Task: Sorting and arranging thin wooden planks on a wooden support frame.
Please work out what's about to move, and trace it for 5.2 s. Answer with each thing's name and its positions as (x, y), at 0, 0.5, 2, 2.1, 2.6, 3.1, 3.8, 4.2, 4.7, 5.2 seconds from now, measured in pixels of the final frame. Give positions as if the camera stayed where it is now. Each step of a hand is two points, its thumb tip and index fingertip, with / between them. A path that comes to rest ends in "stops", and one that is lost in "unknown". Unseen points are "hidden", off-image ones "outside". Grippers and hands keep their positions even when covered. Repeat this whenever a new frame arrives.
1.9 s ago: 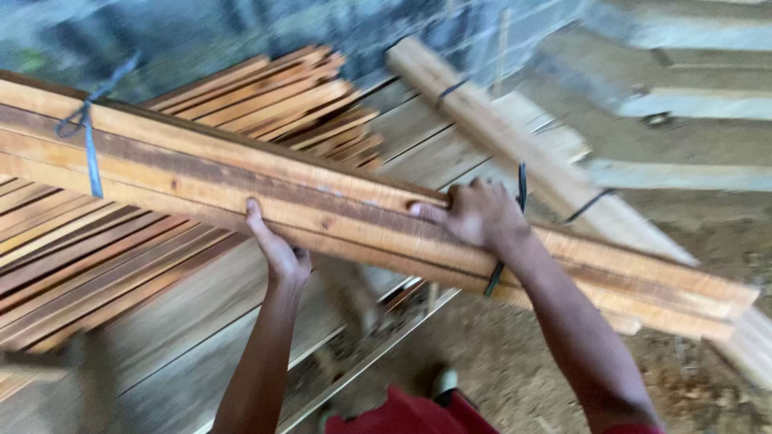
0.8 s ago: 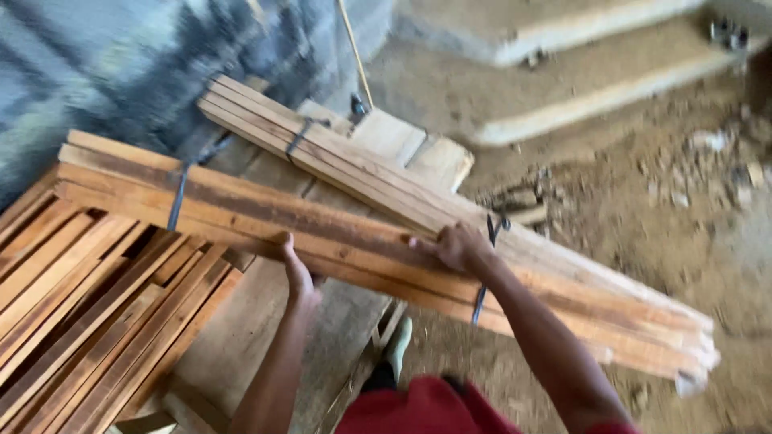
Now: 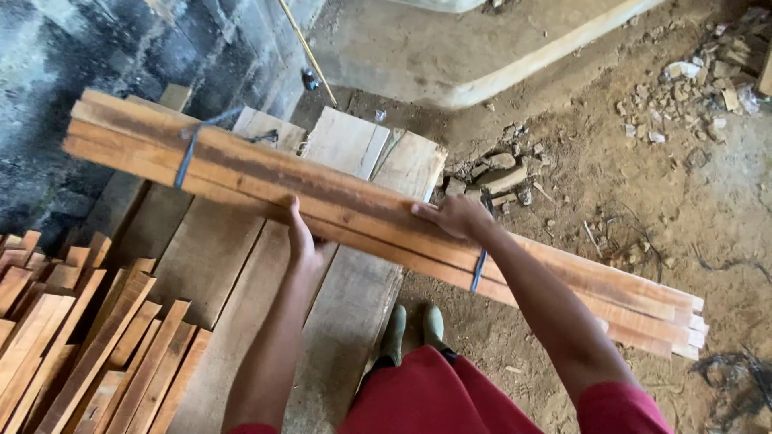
tied bundle of orange-brown wooden slats: (362, 219) (372, 177) (435, 208) (444, 209) (437, 223) (426, 201) (467, 350) stops
left hand: (296, 189)/(311, 208) (336, 195)/(287, 198) (358, 207)/(324, 213) (367, 204)/(323, 212) (362, 217)/(318, 194) (364, 205)/(327, 184) (335, 302)/(323, 290) outside/(226, 419) outside outside
right hand: (413, 215)/(439, 232) (399, 252)/(408, 180) (426, 258)/(403, 195) (427, 257)/(403, 194) (411, 259)/(405, 203) (415, 246)/(407, 198) (391, 267)/(396, 231) (314, 382)/(303, 323) (287, 424)/(253, 387) outside/(195, 421)

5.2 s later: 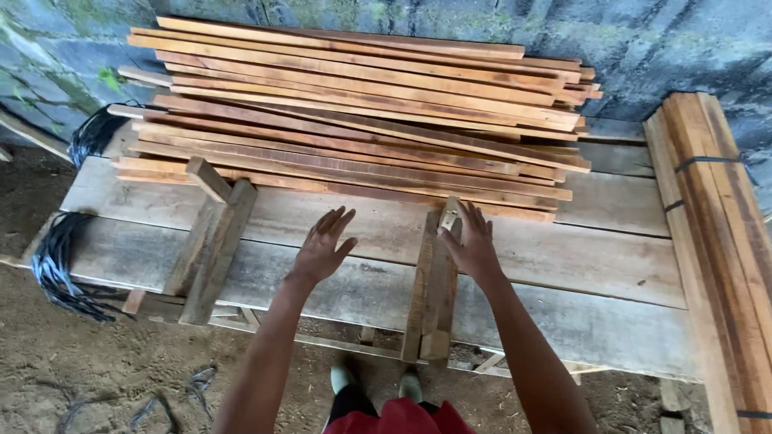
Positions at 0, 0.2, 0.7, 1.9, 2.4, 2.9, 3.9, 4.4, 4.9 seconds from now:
thin orange wooden slat: (332, 189) (332, 189) (332, 189) (332, 189) (335, 188) (340, 185) (332, 188) (329, 233) (330, 240)
left hand: (356, 241)/(356, 211) (323, 222)/(322, 193) (255, 193)/(237, 180) (272, 214)/(277, 202) (278, 176)/(278, 172) (275, 179)/(276, 174) (263, 186)/(261, 163) (270, 235)/(266, 216) (282, 230)/(272, 231)
right hand: (440, 228)/(455, 199) (418, 211)/(437, 184) (414, 226)/(427, 203) (420, 225)/(424, 204) (411, 216)/(419, 192) (410, 199)/(411, 190) (410, 207)/(425, 191) (399, 255)/(409, 237) (390, 265)/(410, 251)

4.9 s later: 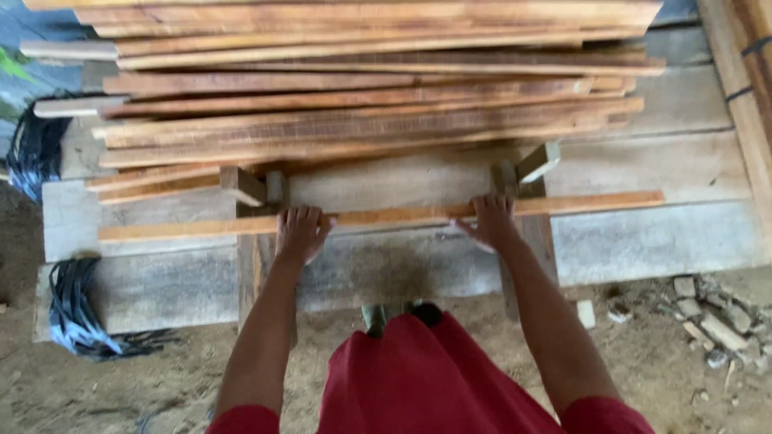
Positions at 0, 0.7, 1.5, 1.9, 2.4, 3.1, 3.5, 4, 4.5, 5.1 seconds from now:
thin orange wooden slat: (386, 216) (386, 244) (401, 282) (405, 286) (411, 281) (405, 285) (404, 296) stops
thin brown wooden slat: (368, 143) (368, 143) (368, 143) (368, 143) (368, 143) (368, 143) (368, 143) (368, 143) (376, 116) (378, 130)
left hand: (329, 220)/(316, 223) (335, 249)/(318, 251) (342, 287)/(323, 281) (345, 293)/(340, 287) (341, 279)/(334, 281) (321, 273)/(317, 290) (323, 267)/(317, 264) (296, 165)/(297, 162) (304, 141)/(306, 124) (304, 137)/(306, 138)
right hand: (457, 225)/(473, 204) (460, 249)/(478, 229) (465, 287)/(488, 265) (463, 276)/(481, 272) (492, 264)/(495, 261) (482, 257)/(490, 265) (476, 254)/(481, 256) (480, 156)/(489, 137) (463, 130)/(467, 112) (464, 122)/(462, 118)

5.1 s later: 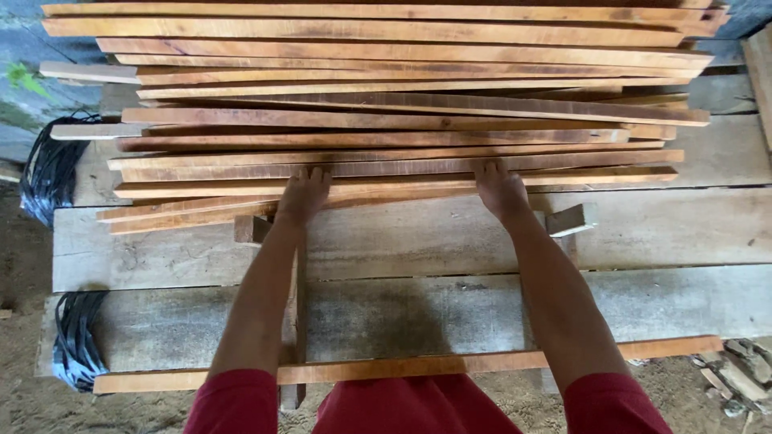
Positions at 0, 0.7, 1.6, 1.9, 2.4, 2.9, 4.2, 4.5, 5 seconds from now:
thin brown wooden slat: (396, 184) (430, 183) (426, 290) (427, 316) (428, 352) (420, 339) (421, 334) stops
left hand: (317, 180)/(319, 181) (310, 194)/(304, 171) (326, 301)/(313, 280) (341, 342)/(309, 310) (349, 366)/(332, 342) (326, 357)/(320, 336) (318, 351)/(315, 335) (360, 340)/(356, 326) (315, 338)/(310, 330)
right hand: (485, 176)/(484, 172) (536, 179)/(544, 166) (510, 292)/(529, 273) (514, 311)/(536, 285) (513, 354)/(518, 331) (511, 350)/(512, 325) (522, 342)/(520, 317) (481, 343)/(487, 338) (528, 339)/(526, 327)

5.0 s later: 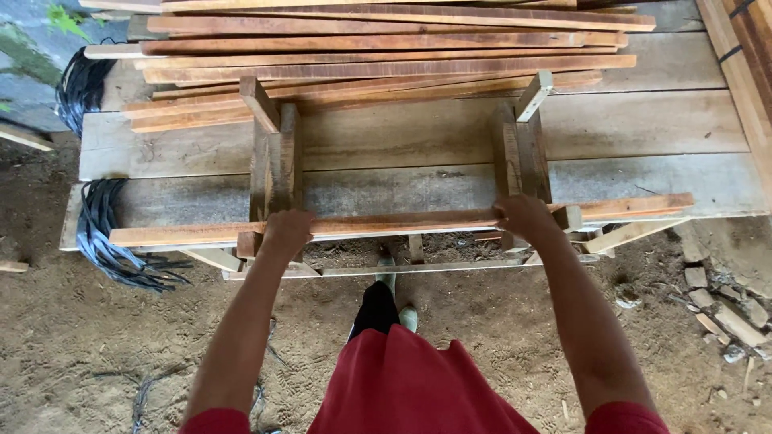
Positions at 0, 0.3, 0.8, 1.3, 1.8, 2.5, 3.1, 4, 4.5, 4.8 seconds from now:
thin slat with dark saw marks: (391, 69) (391, 69) (391, 69) (391, 69) (389, 56) (391, 65) (392, 48) (405, 117) (396, 161) (395, 173)
left hand: (309, 234)/(305, 227) (330, 242)/(312, 223) (331, 224)/(309, 220) (332, 155)/(322, 154) (321, 85)/(320, 76) (330, 80)/(327, 71) (307, 56)/(304, 50) (313, 147)/(302, 126) (342, 177)/(322, 151) (330, 191)/(317, 180)
right hand: (500, 225)/(499, 217) (484, 221)/(496, 213) (473, 222)/(494, 216) (482, 145)/(483, 141) (460, 79)/(456, 70) (461, 85)/(463, 70) (463, 70)/(473, 49) (458, 128)/(464, 107) (464, 177)/(466, 156) (449, 181)/(460, 169)

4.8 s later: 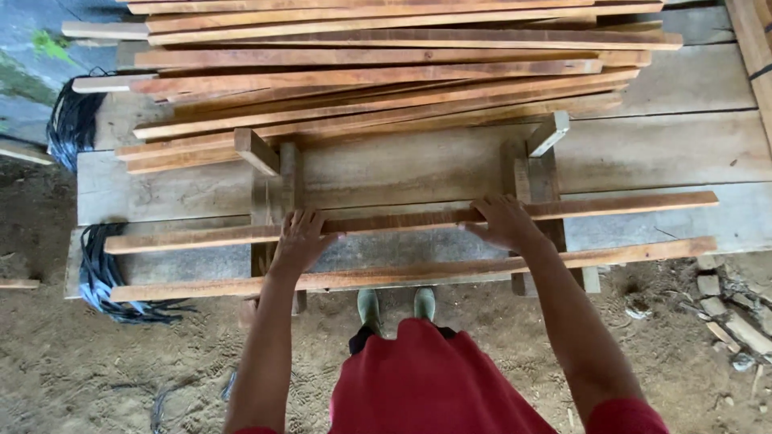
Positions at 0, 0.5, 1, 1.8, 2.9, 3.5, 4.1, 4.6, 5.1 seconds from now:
thin slat with dark saw marks: (408, 222) (403, 236) (407, 261) (409, 255) stops
left hand: (338, 235)/(324, 222) (344, 237)/(327, 244) (350, 266)/(329, 268) (343, 265)/(328, 259) (357, 247)/(334, 244) (325, 156)/(318, 137) (326, 134)/(320, 109) (323, 129)/(322, 109) (322, 116)/(322, 109)
right hand: (464, 227)/(475, 210) (460, 231)/(469, 233) (464, 259)/(475, 261) (476, 253)/(490, 253) (467, 229)/(490, 226) (474, 141)/(488, 133) (454, 119)/(452, 90) (450, 114)/(451, 96) (458, 118)/(462, 101)

